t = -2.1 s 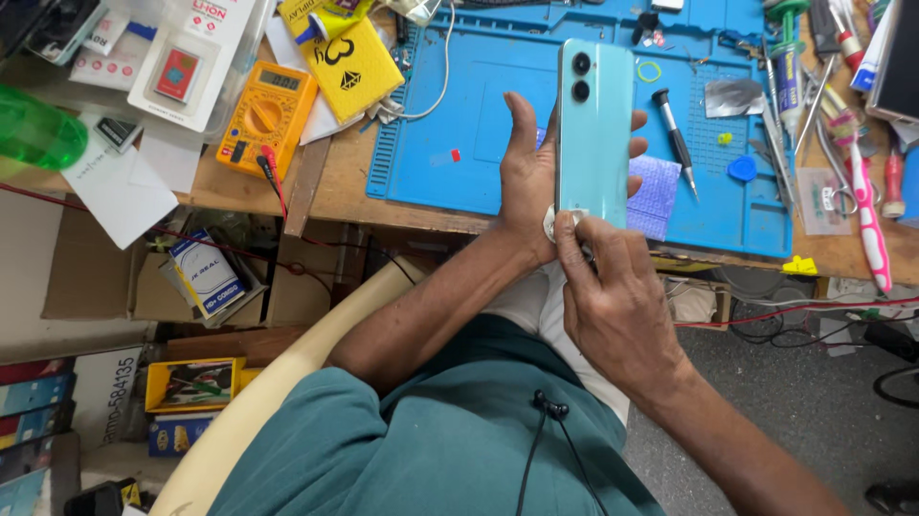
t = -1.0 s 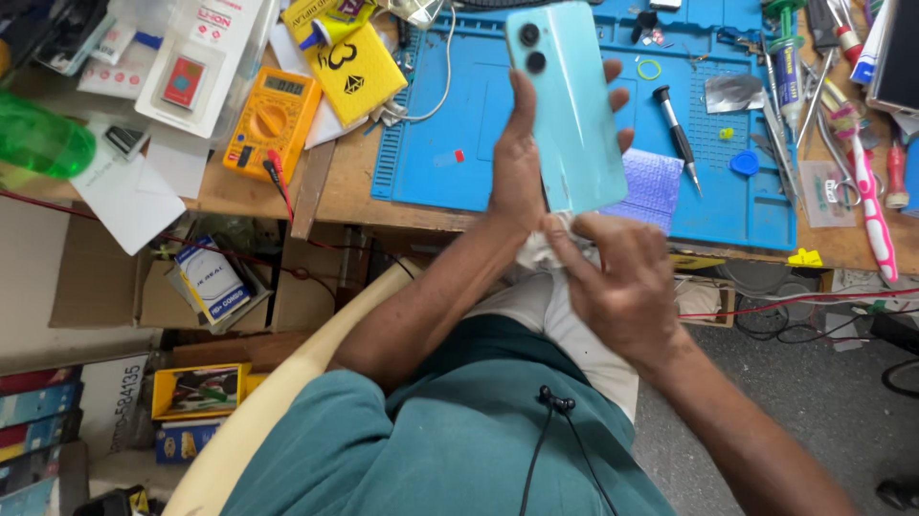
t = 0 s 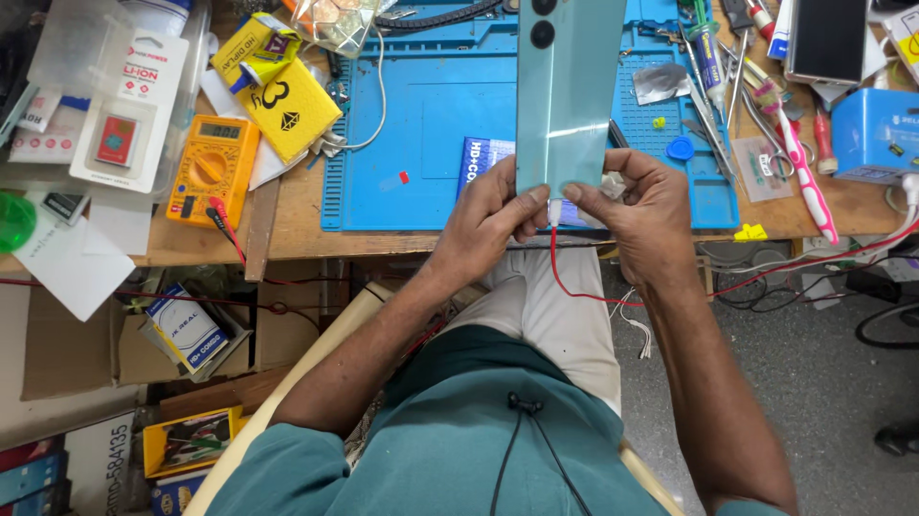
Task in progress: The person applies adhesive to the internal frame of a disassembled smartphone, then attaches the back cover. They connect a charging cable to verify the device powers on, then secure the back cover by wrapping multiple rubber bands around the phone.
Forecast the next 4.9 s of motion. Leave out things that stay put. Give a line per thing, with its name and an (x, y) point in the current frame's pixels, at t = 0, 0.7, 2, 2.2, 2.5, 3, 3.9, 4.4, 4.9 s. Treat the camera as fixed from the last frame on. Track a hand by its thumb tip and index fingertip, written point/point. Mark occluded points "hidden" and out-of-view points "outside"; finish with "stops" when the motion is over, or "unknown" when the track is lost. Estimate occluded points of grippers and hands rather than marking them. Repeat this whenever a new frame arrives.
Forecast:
light teal smartphone: (567, 86) (517, 95) (594, 164) (589, 169) (591, 172) (550, 127) (586, 148) (589, 159) (606, 173)
small whitish wiping cloth: (612, 188) (655, 163) (658, 98) (660, 100) (635, 88) (659, 89) (649, 88) stops
red charging cable: (563, 288) (572, 287) (573, 313) (569, 306) (567, 313) (576, 317) (602, 316) (608, 344) (610, 351)
left hand: (541, 189)/(550, 181) (525, 167)/(529, 149) (574, 231)/(590, 186) (571, 229)/(580, 157) (570, 238)/(582, 164) (546, 180)/(550, 124) (563, 151)/(584, 124) (528, 122)/(635, 121) (550, 124)/(648, 119)
right hand: (570, 188)/(578, 162) (653, 155)/(641, 127) (660, 71)/(659, 47) (650, 72)/(654, 64) (620, 76)/(646, 83) (662, 99)/(723, 17) (615, 203)/(646, 144) (620, 202)/(671, 146) (620, 244)/(652, 192)

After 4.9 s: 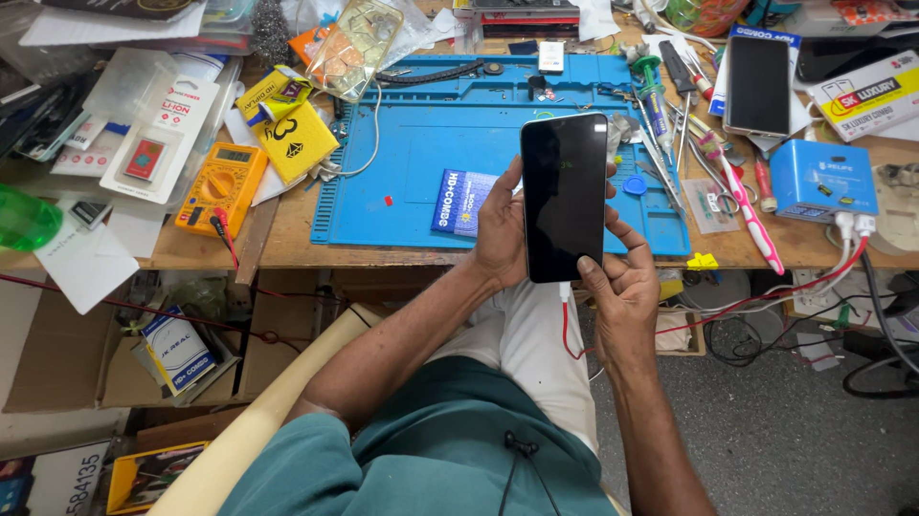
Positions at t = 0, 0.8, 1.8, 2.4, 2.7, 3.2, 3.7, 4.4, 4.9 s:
light teal smartphone: (564, 198) (596, 215) (418, 197) (513, 211) (497, 217) (526, 236) (531, 241) (491, 231) (506, 225)
red charging cable: (573, 354) (603, 353) (493, 346) (513, 335) (513, 335) (512, 327) (524, 313) (505, 308) (532, 292)
yellow-green rubber band: hidden hidden (629, 152) (552, 172) (545, 183) (602, 199) (561, 224) (567, 261) (565, 278)
left hand: (513, 156)/(595, 153) (568, 260)/(578, 236) (402, 209)/(414, 179) (499, 198)/(518, 188) (483, 198)/(517, 189) (514, 234)/(535, 212) (520, 238)/(532, 217) (506, 199)/(509, 192) (509, 208)/(500, 194)
right hand: (581, 260)/(608, 217) (606, 277)/(604, 267) (633, 158)/(635, 149) (552, 173)/(555, 171) (561, 170)/(557, 171) (628, 185)/(618, 183) (610, 252)/(613, 242) (629, 318)/(639, 304) (763, 323)/(655, 286)

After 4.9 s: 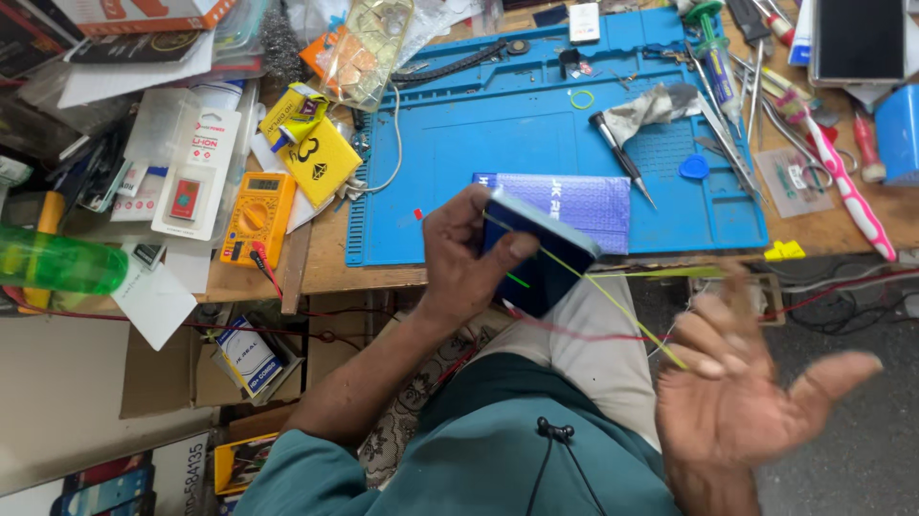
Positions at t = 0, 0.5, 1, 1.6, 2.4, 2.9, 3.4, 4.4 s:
light teal smartphone: (538, 255) (602, 285) (565, 297) (588, 263) (560, 252) (445, 196) (469, 214) (536, 233)
red charging cable: (574, 334) (750, 272) (508, 409) (552, 417) (554, 419) (534, 341) (508, 376) (565, 299)
yellow-green rubber band: (610, 294) (591, 266) (598, 245) (595, 198) (548, 186) (394, 150) (451, 144) (597, 209)
yellow-green rubber band: (582, 99) (582, 99) (582, 99) (582, 99) (582, 99) (574, 138) (566, 177) (547, 188)
left hand: (542, 237)/(530, 218) (619, 292)/(600, 257) (580, 237)/(605, 197) (569, 206)/(579, 158) (540, 242)/(554, 205) (424, 211)/(416, 168) (446, 204)/(478, 197) (530, 243)/(532, 187)
right hand: (866, 352)/(722, 307) (583, 352)/(592, 317) (631, 269)/(642, 226) (638, 272)/(649, 217) (616, 231)/(613, 202) (576, 71)/(588, 77) (579, 179)/(574, 183) (590, 192)/(582, 186)

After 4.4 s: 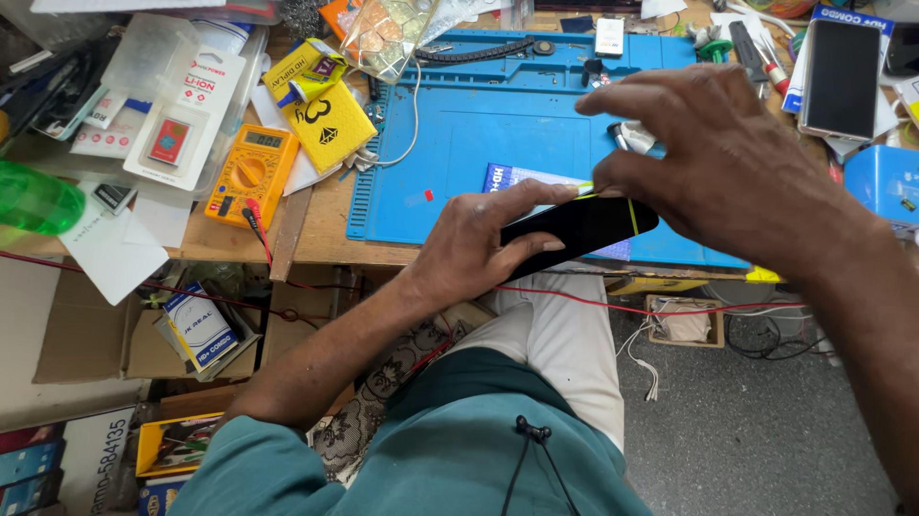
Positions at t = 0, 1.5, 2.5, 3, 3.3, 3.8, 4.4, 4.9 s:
light teal smartphone: (567, 232) (554, 241) (537, 227) (597, 314) (589, 300) (593, 293) (562, 213) (525, 207)
red charging cable: (589, 301) (560, 303) (576, 296) (423, 267) (466, 345) (509, 395) (550, 380) (549, 370)
yellow-green rubber band: (633, 216) (596, 191) (557, 177) (611, 244) (643, 284) (633, 234) (553, 147) (503, 136)
yellow-green rubber band: (587, 189) (560, 228) (610, 275) (660, 320) (607, 302) (616, 273) (578, 201) (527, 190)
left hand: (559, 242)/(571, 186) (531, 232)/(535, 203) (533, 227)/(541, 201) (575, 318)/(577, 297) (599, 320)/(612, 285) (600, 272)/(610, 270) (524, 206)/(546, 186) (515, 226)/(517, 189)
right hand: (626, 199)/(619, 192) (591, 267)/(587, 262) (840, 399)/(749, 359) (787, 354)/(654, 314) (608, 355)/(614, 341) (633, 301)/(666, 297) (585, 312)/(593, 272) (559, 314)/(551, 292)

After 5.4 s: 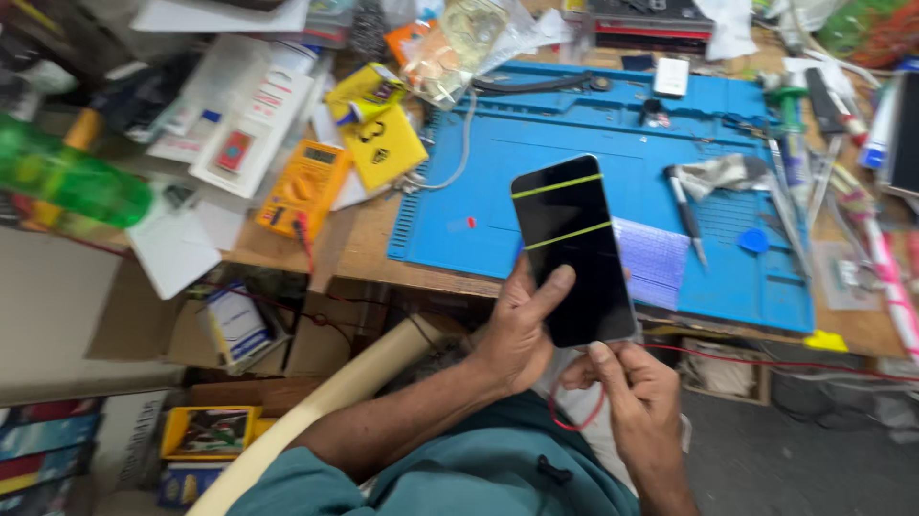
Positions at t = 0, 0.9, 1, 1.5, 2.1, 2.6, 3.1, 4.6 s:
light teal smartphone: (573, 251) (469, 192) (463, 192) (461, 193) (473, 192) (475, 191) (481, 194) (518, 212)
small whitish wiping cloth: (714, 175) (714, 175) (714, 175) (714, 175) (684, 193) stops
red charging cable: (574, 426) (531, 332) (526, 329) (529, 334) (535, 330) (533, 319) (533, 320) hidden
yellow-green rubber band: (556, 185) (450, 137) (444, 140) (440, 142) (455, 139) (458, 138) (467, 143) (510, 159)
yellow-green rubber band: (567, 235) (464, 179) (459, 181) (454, 182) (469, 181) (472, 180) (478, 185) (516, 203)
flat blue-purple display box: (649, 264) (610, 227) (615, 194) (588, 138) stops
grey plastic film piece: (752, 169) (752, 169) (752, 169) (752, 169) (752, 169) (843, 120) (724, 178) (724, 178)
red-lidded jar of rubber bands: hidden hidden hidden (880, 10) (880, 10) (880, 10) (880, 10) outside
left hand: (566, 275)/(567, 231) (457, 199)/(458, 170) (451, 201)/(451, 173) (446, 199)/(454, 170) (460, 199)/(465, 169) (465, 201)/(466, 170) (471, 204)/(473, 175) (509, 216)/(509, 182)
right hand: (593, 350)/(574, 360) (634, 288)/(644, 234) (667, 246)/(657, 228) (737, 177)/(754, 141) (683, 226)/(688, 194) (850, 133)/(856, 114) (760, 164)/(768, 156) outside

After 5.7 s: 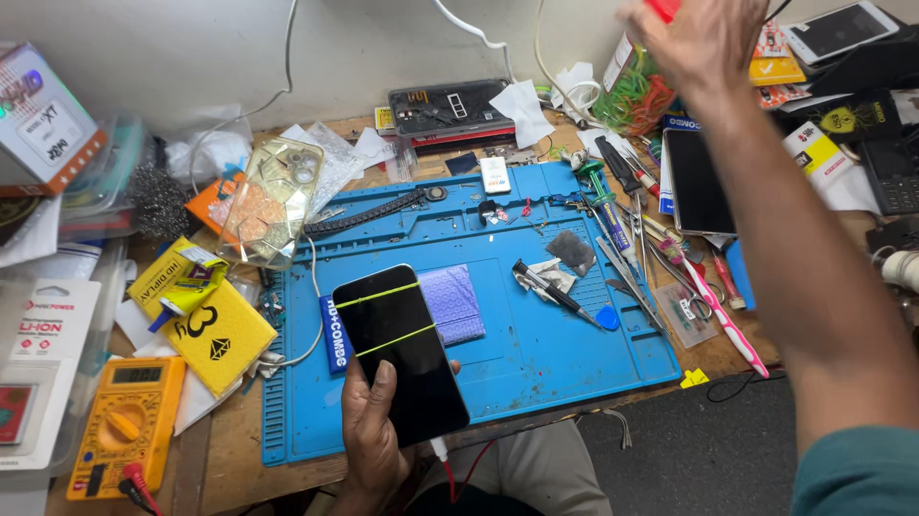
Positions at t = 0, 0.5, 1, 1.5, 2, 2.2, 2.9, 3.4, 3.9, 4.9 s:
light teal smartphone: (401, 355) (404, 366) (474, 347) (441, 349) (438, 340) (418, 316) (502, 381) (493, 365) (497, 376) (438, 399)
red charging cable: (454, 487) (444, 512) outside outside outside outside (833, 436) (833, 436) (833, 436) hidden
yellow-green rubber band: (376, 294) (385, 307) (457, 265) (415, 281) (389, 294) (368, 276) (424, 373) hidden hidden (409, 493)
yellow-green rubber band: (395, 340) (401, 354) (466, 327) (434, 330) (418, 333) (398, 305) (477, 386) hidden hidden (428, 459)
green rubber band: hidden (560, 116) (548, 207) (528, 361) hidden hidden hidden hidden (526, 355) (587, 406)
left hand: (388, 366)/(392, 322) (395, 376)/(401, 333) (446, 348)/(469, 322) (426, 355)/(452, 335) (434, 351)/(427, 315) (382, 330)/(366, 300) (432, 403)/(391, 361) (493, 366)/(498, 350) (498, 372)/(534, 343) (459, 392)/(455, 355)

